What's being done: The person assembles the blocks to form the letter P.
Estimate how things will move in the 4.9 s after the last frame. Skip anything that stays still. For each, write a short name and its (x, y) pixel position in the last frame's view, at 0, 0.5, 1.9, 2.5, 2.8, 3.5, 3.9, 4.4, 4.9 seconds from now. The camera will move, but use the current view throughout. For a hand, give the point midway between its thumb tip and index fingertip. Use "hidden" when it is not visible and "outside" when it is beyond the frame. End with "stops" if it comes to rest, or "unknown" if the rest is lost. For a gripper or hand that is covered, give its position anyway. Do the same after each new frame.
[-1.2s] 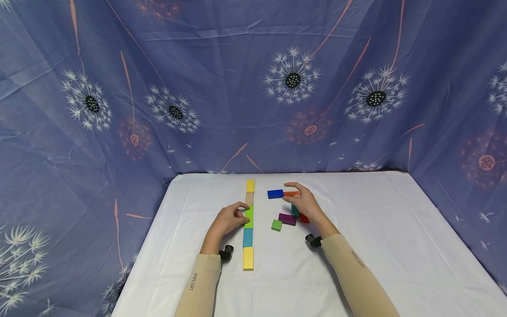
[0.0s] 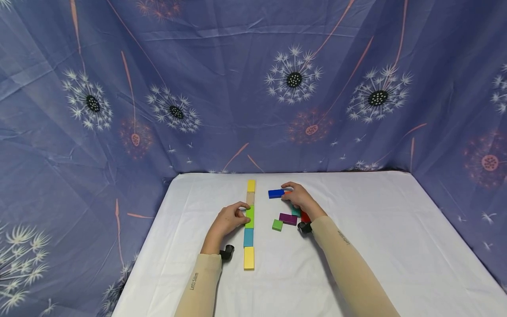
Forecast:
dark blue rectangular block: (276, 194) (276, 194) (272, 190) (269, 185) (266, 184) (264, 184) stops
right hand: (282, 193) (283, 195) (279, 193) (275, 188) (273, 185) stops

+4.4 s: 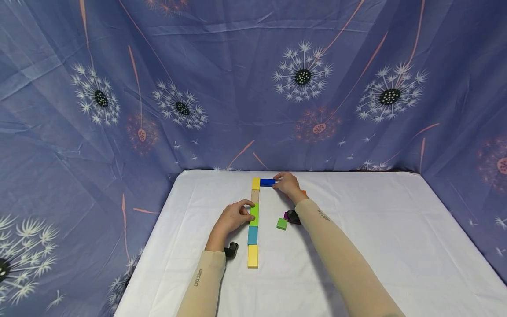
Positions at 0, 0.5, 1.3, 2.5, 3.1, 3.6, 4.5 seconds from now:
orange rectangular block: (303, 194) (303, 194) (303, 194) (303, 194) (303, 194) (299, 195) (295, 184)
right hand: (274, 184) (275, 182) (290, 178) (307, 192) (307, 195) (306, 196) (300, 183)

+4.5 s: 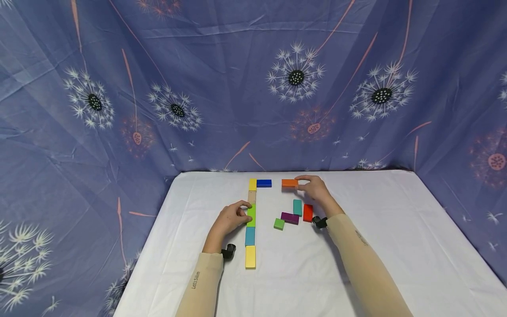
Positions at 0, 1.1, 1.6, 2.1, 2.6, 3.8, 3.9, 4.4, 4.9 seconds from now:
orange rectangular block: (290, 183) (281, 181) stops
right hand: (296, 183) (287, 180) (286, 183) (286, 184) (285, 183) (296, 186) (298, 188) (306, 199) (310, 207)

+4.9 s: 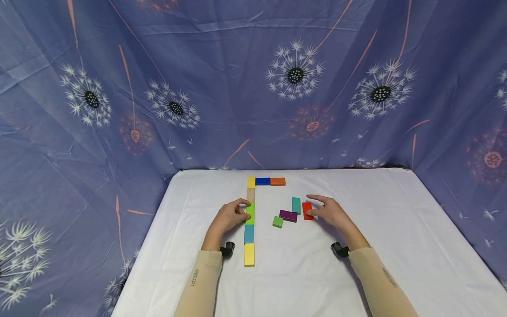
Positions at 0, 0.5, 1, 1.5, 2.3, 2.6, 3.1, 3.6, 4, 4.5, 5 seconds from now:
red rectangular block: (307, 210) (307, 210) (308, 211) (308, 210) (302, 196) (299, 191) (296, 186) (293, 186) (291, 187) stops
right hand: (308, 205) (309, 212) (309, 214) (310, 212) (304, 197) (301, 193) (297, 187) (295, 186) (293, 187) stops

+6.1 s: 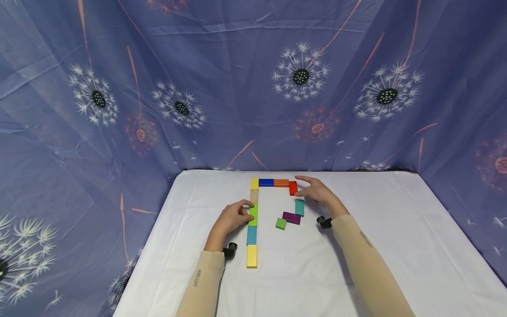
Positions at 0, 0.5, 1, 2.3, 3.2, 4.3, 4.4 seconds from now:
small green square block: (280, 224) (280, 224) (280, 224) (280, 224) (280, 225) (279, 214) (279, 211)
right hand: (296, 186) (296, 190) (292, 205) (285, 228) (282, 229) (282, 216) (281, 214)

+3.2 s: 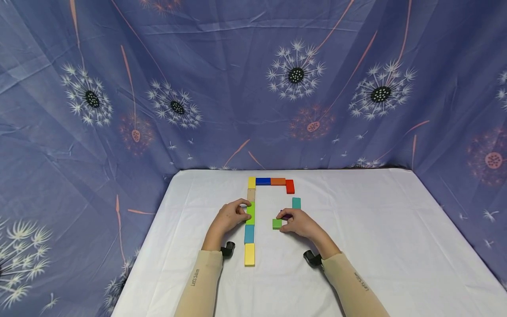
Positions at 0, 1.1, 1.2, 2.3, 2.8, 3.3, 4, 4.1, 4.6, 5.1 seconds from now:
small green square block: (277, 224) (276, 213) (276, 210) (266, 199) (263, 200) (260, 201) stops
right hand: (279, 227) (279, 215) (278, 213) (267, 200) (264, 202) (261, 204) (260, 204) (260, 204) (263, 196) (275, 196)

